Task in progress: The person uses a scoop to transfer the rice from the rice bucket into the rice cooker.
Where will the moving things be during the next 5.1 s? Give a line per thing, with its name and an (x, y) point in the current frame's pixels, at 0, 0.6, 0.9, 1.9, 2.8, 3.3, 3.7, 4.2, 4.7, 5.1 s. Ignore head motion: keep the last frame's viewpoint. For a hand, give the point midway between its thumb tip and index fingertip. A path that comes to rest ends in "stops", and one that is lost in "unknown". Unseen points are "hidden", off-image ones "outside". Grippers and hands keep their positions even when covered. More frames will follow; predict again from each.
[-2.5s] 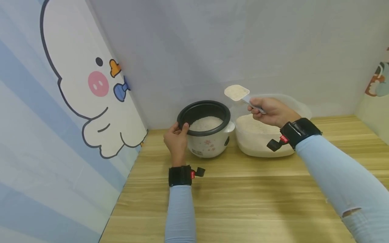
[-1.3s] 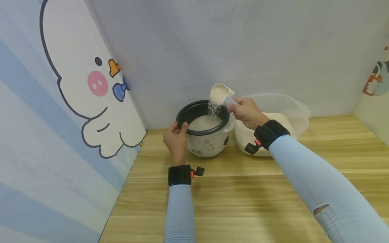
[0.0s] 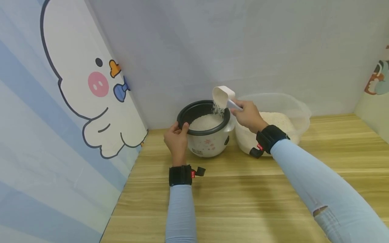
white plastic scoop with pale blue handle: (225, 97) (223, 99) (220, 101) (229, 93) hidden hidden hidden (253, 130) (252, 127) (251, 115)

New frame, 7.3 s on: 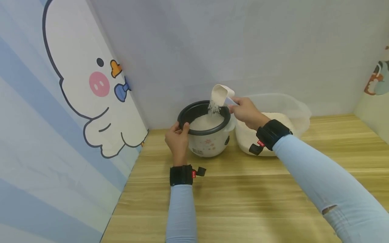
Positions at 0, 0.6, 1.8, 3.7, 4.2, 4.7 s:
white plastic scoop with pale blue handle: (224, 96) (225, 94) (213, 105) hidden hidden (263, 130)
right hand: (225, 103) (226, 102) (220, 114) unknown

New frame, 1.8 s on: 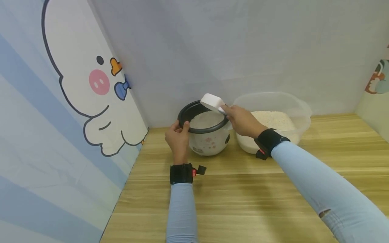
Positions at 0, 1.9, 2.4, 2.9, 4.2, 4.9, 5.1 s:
white plastic scoop with pale blue handle: (213, 103) hidden hidden (264, 129) (251, 126) (256, 106) (257, 99)

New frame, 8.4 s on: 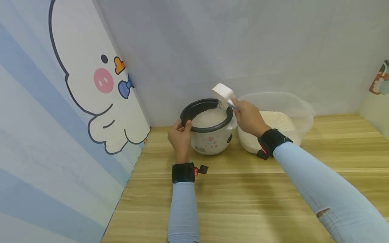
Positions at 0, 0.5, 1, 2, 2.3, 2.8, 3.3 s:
white plastic scoop with pale blue handle: (224, 95) (219, 101) (221, 99) (282, 81) (307, 80) (340, 105) hidden
left hand: (184, 120) (184, 120) (184, 121) (186, 124) (191, 127) (201, 136) unknown
right hand: (227, 106) (225, 111) (226, 107) (279, 97) (303, 100) (329, 122) unknown

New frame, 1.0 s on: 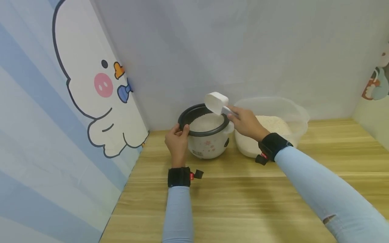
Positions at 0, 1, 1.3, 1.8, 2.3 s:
white plastic scoop with pale blue handle: (218, 103) (277, 86) (301, 85) (333, 110) hidden
left hand: (182, 124) (184, 128) (189, 130) (199, 140) unknown
right hand: (223, 111) (274, 101) (297, 104) (323, 126) unknown

